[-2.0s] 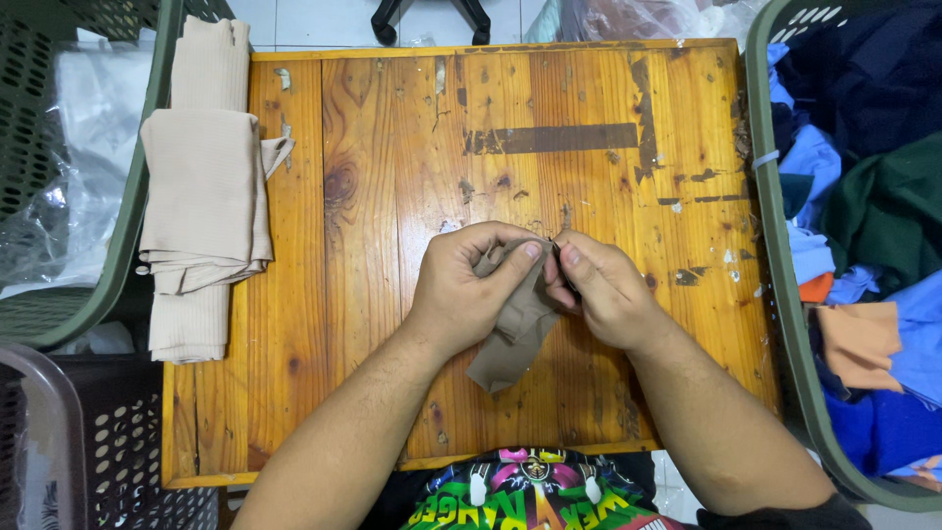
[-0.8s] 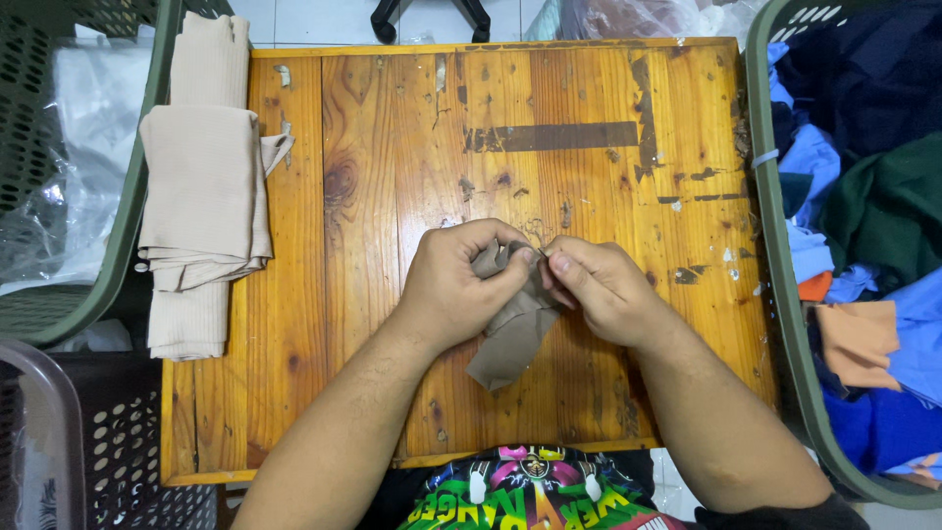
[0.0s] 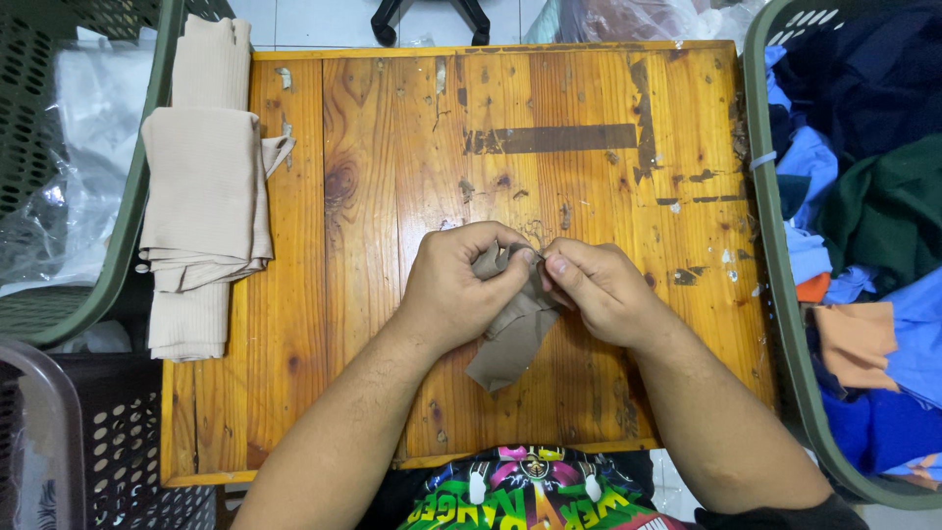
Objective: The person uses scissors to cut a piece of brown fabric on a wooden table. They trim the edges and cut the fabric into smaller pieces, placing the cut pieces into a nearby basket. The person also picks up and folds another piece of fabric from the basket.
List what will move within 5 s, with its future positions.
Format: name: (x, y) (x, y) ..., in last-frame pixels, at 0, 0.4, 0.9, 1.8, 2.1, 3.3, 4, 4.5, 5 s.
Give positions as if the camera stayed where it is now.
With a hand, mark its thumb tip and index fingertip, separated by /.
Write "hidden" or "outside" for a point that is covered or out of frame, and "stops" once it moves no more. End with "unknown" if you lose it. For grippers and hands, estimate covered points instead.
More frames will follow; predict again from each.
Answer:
black thread snips: (545, 256) (544, 257) (557, 248) (558, 247) (555, 245) (550, 247) (547, 247) (549, 252) (566, 244)
left hand: (525, 254)/(534, 249) (527, 254)/(536, 249) (532, 231)/(538, 225) (539, 238)/(545, 235) (532, 236)/(535, 236) (532, 240)/(533, 241) (531, 241)/(532, 241) (535, 248)/(538, 245) (534, 243)/(538, 234)
right hand: (555, 253)/(548, 293) (552, 250)/(549, 290) (572, 238)/(550, 265) (555, 253)/(550, 256) (551, 253)/(552, 253) (546, 253)/(547, 256) (540, 257)/(542, 254) (549, 256)/(546, 266) (563, 250)/(558, 257)

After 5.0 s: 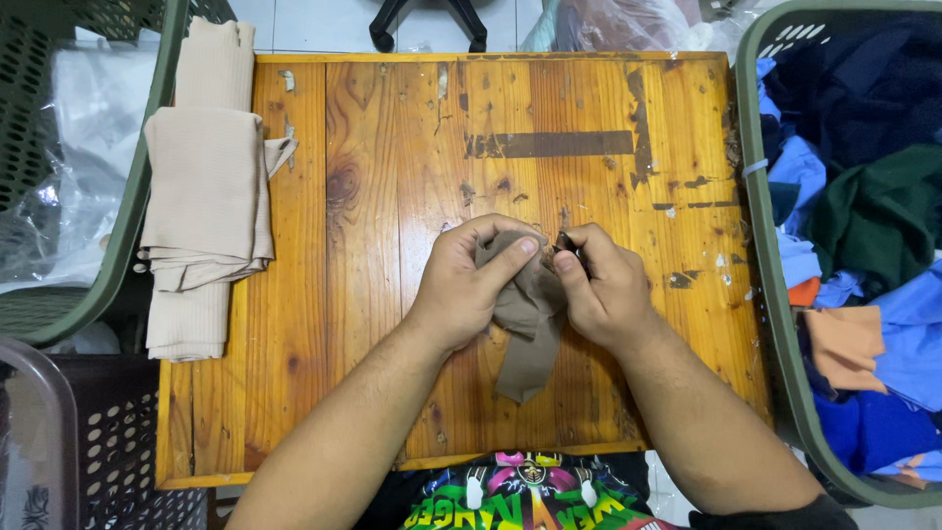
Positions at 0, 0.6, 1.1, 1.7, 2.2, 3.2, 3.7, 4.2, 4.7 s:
black thread snips: (567, 246) (596, 244) (599, 226) hidden hidden hidden hidden hidden hidden
left hand: (536, 244)/(541, 236) (545, 249)/(548, 241) (534, 239)/(536, 227) (528, 238)/(531, 231) (529, 242)/(532, 235) (528, 240)/(532, 237) (527, 241)/(532, 237) (516, 235)/(521, 231) (517, 235)/(522, 232)
right hand: (564, 251)/(559, 259) (556, 245)/(558, 241) (589, 225)/(566, 224) (559, 252)/(546, 250) (558, 257)/(548, 257) stops

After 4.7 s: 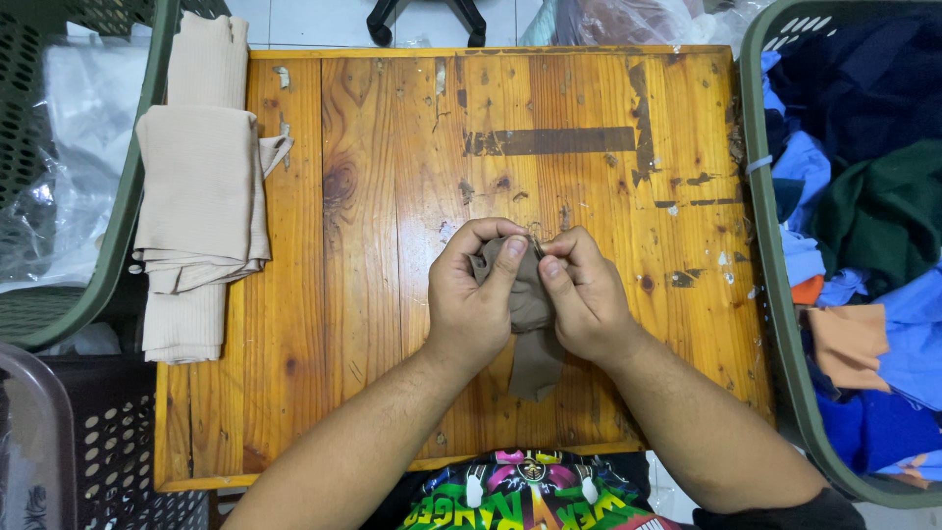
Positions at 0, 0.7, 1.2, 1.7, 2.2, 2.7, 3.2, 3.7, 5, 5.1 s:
small brown fabric piece: (531, 312) (531, 313) (531, 312) (531, 313) (531, 312) (508, 298) (535, 408) (457, 313) (413, 350) (405, 329)
black thread snips: hidden hidden hidden hidden hidden (572, 282) (609, 384) (499, 366) (426, 398) (449, 349)
left hand: (516, 238)/(522, 234) (520, 240)/(523, 233) (521, 242)/(524, 235) (520, 241)/(523, 234) (522, 242)/(525, 235) (469, 228)/(467, 213) (189, 177)/(175, 173) (473, 401)/(440, 341) (317, 401)/(298, 372) (302, 397)/(285, 383)
right hand: (553, 262)/(543, 261) (554, 260)/(542, 264) (557, 257)/(546, 266) (558, 257)/(547, 266) (555, 259)/(548, 265) (513, 353)/(522, 260) (561, 425)/(547, 416) (428, 398)/(414, 367) (377, 395)/(378, 377) (400, 346)/(391, 309)

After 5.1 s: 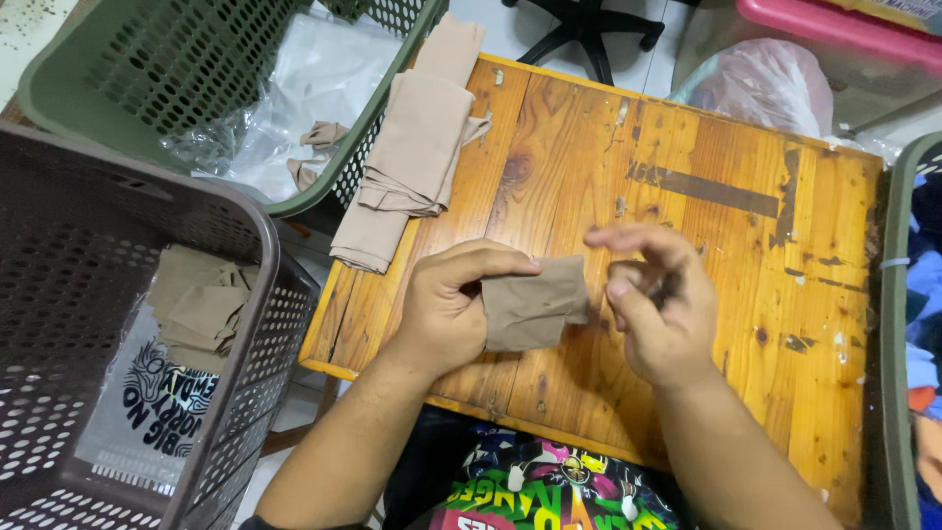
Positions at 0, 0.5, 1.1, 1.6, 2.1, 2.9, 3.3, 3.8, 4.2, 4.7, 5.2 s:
small brown fabric piece: (533, 303) (512, 285) (465, 261) (483, 138) (485, 111) (399, 74) stops
black thread snips: (661, 289) (606, 301) (590, 301) (590, 300) (674, 269) (838, 279) outside hidden hidden hidden hidden
bundle of navy and blue clothes: (926, 280) (926, 280) (926, 280) (926, 280) (926, 280) (926, 280) (926, 280) outside outside outside outside
left hand: (538, 287)/(536, 270) (519, 257)/(527, 250) (484, 228)/(502, 226) (482, 110)/(512, 115) (504, 77)/(530, 85) (767, 302)/(748, 230) (896, 380)/(893, 319) (886, 330)/(918, 304) (909, 338)/outside outside outside
right hand: (613, 278)/(620, 245) (552, 310)/(545, 283) (556, 311)/(548, 304) (567, 311)/(554, 319) (664, 249)/(641, 234) (826, 272)/(805, 239) outside (935, 403)/(937, 384) outside outside outside

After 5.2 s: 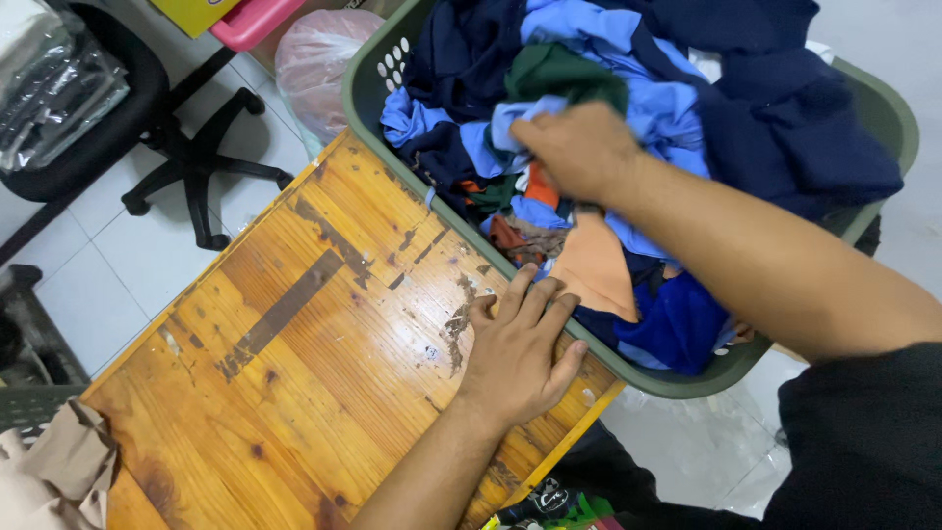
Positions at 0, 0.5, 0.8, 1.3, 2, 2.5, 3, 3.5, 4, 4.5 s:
black thread snips: hidden hidden hidden hidden hidden hidden hidden (778, 111) (691, 160) (783, 124)
large brown fabric piece: hidden hidden hidden hidden hidden (630, 194) (627, 186) (686, 130) (591, 114) (517, 203)
peach fabric scrap: (596, 268) (595, 233) (562, 272) (481, 223) (361, 150) stops
bundle of navy and blue clothes: (640, 118) (662, 133) (653, 124) (582, 93) (573, 51) (526, 63) (550, 41) stops
left hand: (584, 344)/(574, 302) (643, 326)/(681, 262) (659, 295)/(696, 224) (546, 144)/(555, 92) (627, 144)/(637, 135) (486, 133)/(502, 123) (590, 186)/(594, 143) (663, 168)/(647, 174) (562, 82)/(569, 76) (419, 114)/(408, 128)
right hand: (543, 161)/(531, 137) (696, 221)/(770, 85) (699, 233)/(708, 184) (660, 115)/(668, 64) (524, 239)/(504, 231) (652, 185)/(648, 175) (636, 180)/(647, 180) (728, 90)/(723, 110) (626, 181)/(634, 141) (696, 143)/(700, 129)

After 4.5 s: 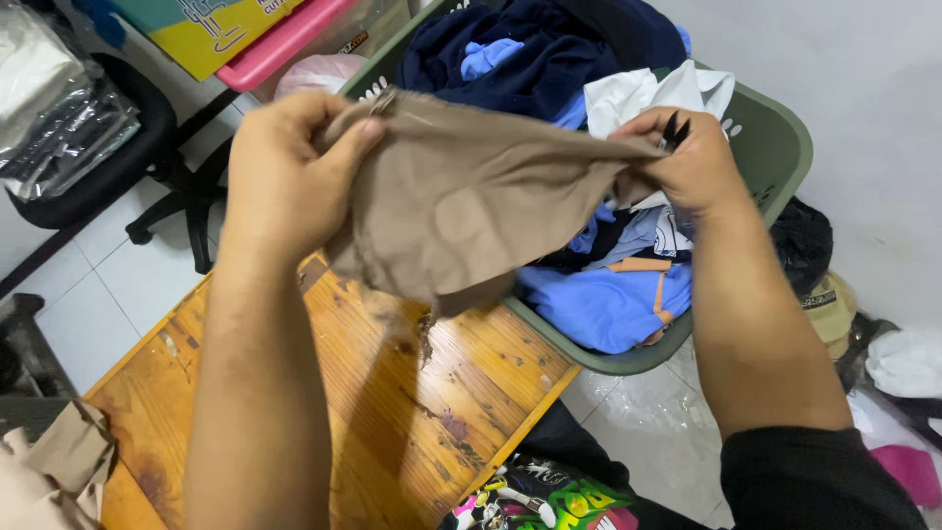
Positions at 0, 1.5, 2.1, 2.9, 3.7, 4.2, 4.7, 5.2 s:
black thread snips: (674, 134) (403, 309) (271, 475) (369, 289) (273, 443) hidden hidden hidden
large brown fabric piece: (464, 199) outside outside (169, 510) outside (220, 457) (188, 441) (179, 415)
left hand: (376, 126)/(368, 137) outside outside outside outside outside/(210, 517) (244, 526)/(259, 526) (203, 461)/(199, 452)
right hand: (612, 151)/(613, 140) (374, 296)/(364, 300) (230, 484)/(211, 486) (371, 322)/(377, 313) (278, 465)/(271, 454) (290, 379)/(271, 333) (235, 493)/(198, 463) (201, 416)/(169, 405)

